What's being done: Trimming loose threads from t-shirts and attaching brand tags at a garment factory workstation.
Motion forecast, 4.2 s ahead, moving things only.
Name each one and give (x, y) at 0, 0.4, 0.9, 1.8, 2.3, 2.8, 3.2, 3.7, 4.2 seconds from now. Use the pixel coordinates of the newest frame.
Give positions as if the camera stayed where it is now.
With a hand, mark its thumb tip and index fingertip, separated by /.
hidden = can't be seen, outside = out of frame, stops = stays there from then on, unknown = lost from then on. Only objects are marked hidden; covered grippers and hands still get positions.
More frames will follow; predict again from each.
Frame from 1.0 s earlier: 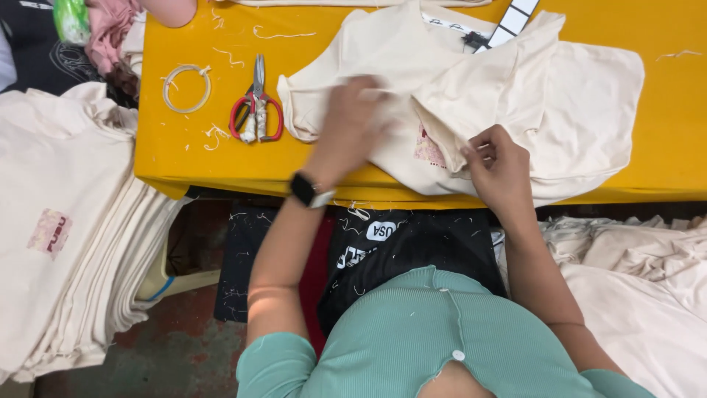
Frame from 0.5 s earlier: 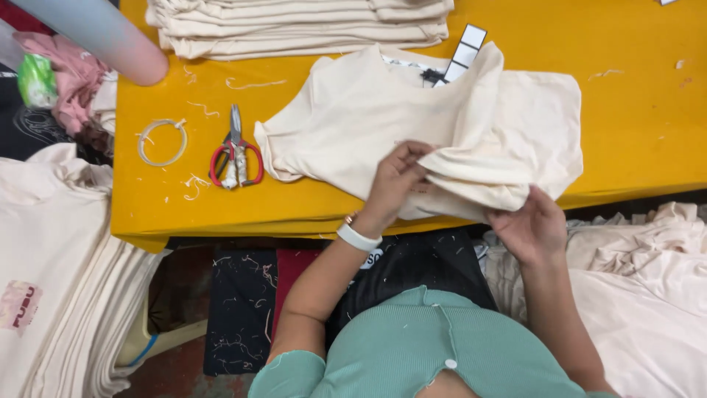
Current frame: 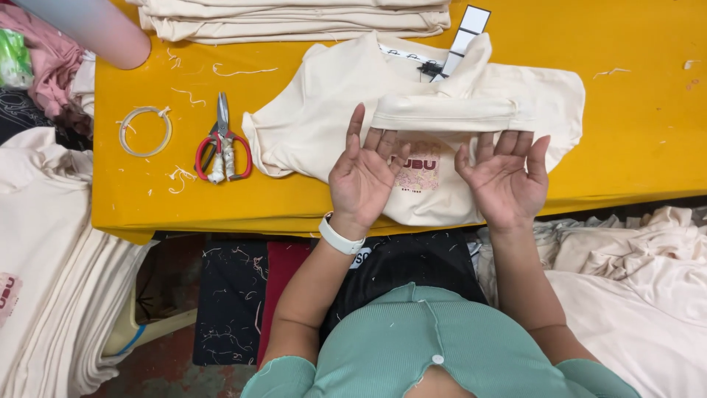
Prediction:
red-handled scissors: (223, 143) (223, 143) (223, 143) (234, 133) (410, 180) (418, 178) (419, 178) (418, 174) (422, 173)
left hand: (354, 139)/(361, 107) (382, 154)/(391, 123) (402, 181)/(396, 159) (253, 160)/(230, 145) (401, 211)/(401, 183) (408, 207)/(413, 177) (405, 209)/(413, 182) (404, 205)/(413, 171) (408, 207)/(418, 174)
right hand: (542, 143)/(534, 127) (549, 145)/(519, 117) (574, 159)/(538, 194) (448, 140)/(467, 123) (454, 153)/(481, 116) (451, 155)/(483, 118) (448, 156)/(480, 118) (449, 158)/(479, 122) (452, 154)/(481, 116)

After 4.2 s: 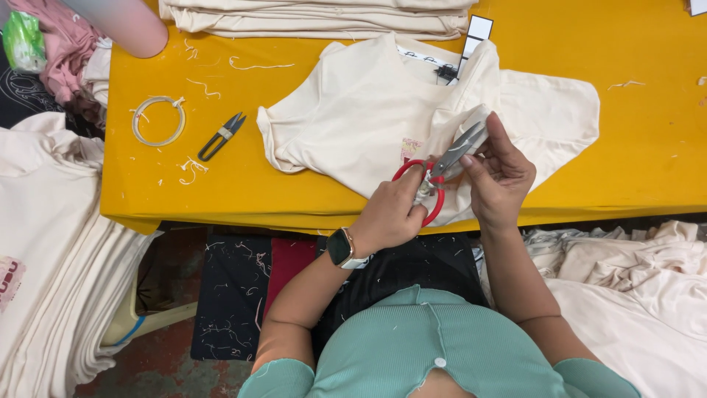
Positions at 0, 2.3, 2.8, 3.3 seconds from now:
cream t-shirt with hang tag: (425, 122) (427, 94) (428, 100) (429, 120)
red-handled scissors: (433, 175) (201, 130) stops
left hand: (418, 207)/(429, 175) (245, 29)/outside (264, 175)/(271, 166) (218, 145)/(218, 132)
right hand: (464, 157)/(496, 119) (689, 76)/(695, 49) (567, 177)/(569, 164) (622, 154)/(603, 149)

